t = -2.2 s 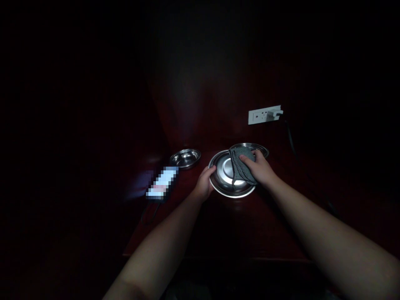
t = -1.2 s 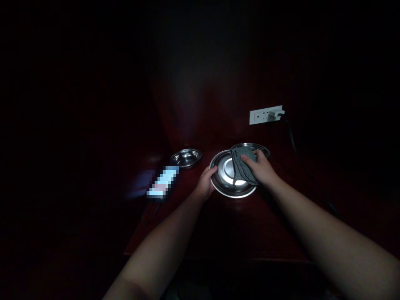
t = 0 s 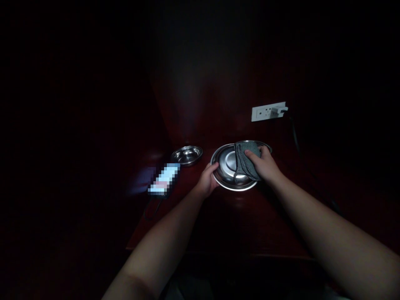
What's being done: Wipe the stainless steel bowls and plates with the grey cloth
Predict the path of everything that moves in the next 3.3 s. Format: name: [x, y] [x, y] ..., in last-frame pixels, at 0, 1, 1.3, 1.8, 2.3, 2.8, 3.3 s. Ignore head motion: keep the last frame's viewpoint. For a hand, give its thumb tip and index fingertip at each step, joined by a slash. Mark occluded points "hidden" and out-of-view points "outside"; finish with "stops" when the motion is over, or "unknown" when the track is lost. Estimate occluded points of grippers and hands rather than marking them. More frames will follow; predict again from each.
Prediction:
stainless steel bowl: [235, 167] [235, 168] [235, 167] [234, 168] [234, 168] [236, 174] [239, 186]
grey cloth: [248, 159] [247, 162] [247, 161] [245, 163] [246, 163] [246, 167] [247, 172]
left hand: [219, 164]/[222, 161] [214, 161]/[223, 158] [219, 165]/[221, 160] [219, 166]/[221, 161] [219, 166]/[222, 161] [219, 164]/[223, 162] [219, 165]/[231, 168]
right hand: [246, 152]/[252, 151] [246, 152]/[251, 152] [246, 152]/[251, 151] [239, 158]/[249, 151] [243, 154]/[249, 152] [240, 159]/[246, 154] [238, 164]/[239, 159]

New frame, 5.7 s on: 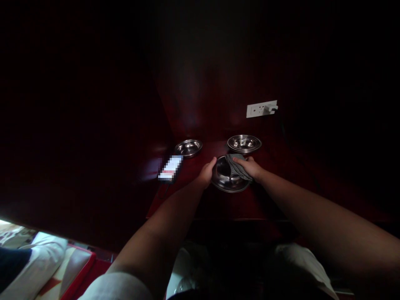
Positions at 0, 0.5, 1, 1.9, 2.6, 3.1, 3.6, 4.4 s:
stainless steel bowl: [233, 173] [232, 171] [230, 172] [225, 169] stops
left hand: [216, 158]/[223, 163] [207, 155]/[223, 158] [215, 164]/[221, 162] [210, 162]/[213, 160] stops

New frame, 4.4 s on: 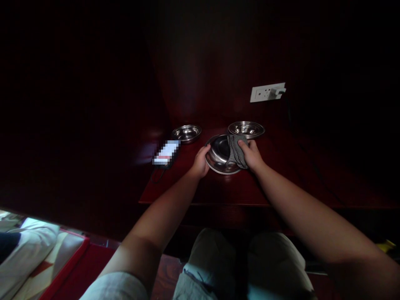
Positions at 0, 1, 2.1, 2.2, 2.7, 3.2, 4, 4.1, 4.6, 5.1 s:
right hand: [240, 141]/[243, 144] [246, 138]/[248, 143] [244, 140]/[246, 143] [243, 140]/[246, 143] [244, 139]/[246, 143] [248, 137]/[251, 142] [243, 140]/[244, 142] stops

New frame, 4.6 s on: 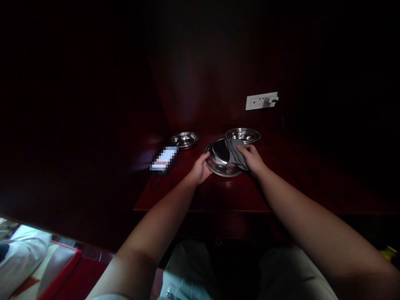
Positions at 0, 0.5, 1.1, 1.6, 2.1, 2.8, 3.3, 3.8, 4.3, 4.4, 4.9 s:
stainless steel bowl: [225, 157] [225, 158] [226, 161] [226, 163] [229, 159] [227, 163] [227, 165] [229, 160] [228, 162] [228, 163] [228, 170]
grey cloth: [236, 153] [237, 154] [237, 155] [237, 156] [240, 153] [238, 157] [237, 158] [240, 154] [240, 157] [239, 158] [238, 162]

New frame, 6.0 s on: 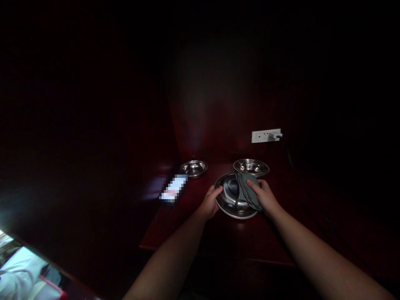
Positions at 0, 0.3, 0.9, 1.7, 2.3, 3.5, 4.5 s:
grey cloth: [249, 190] [249, 190] [255, 184] [250, 188] [248, 192] [245, 187] [247, 188]
right hand: [248, 181]/[253, 182] [248, 181]/[252, 182] [256, 176]/[261, 178] [249, 180]/[250, 178] [247, 182]/[248, 181] stops

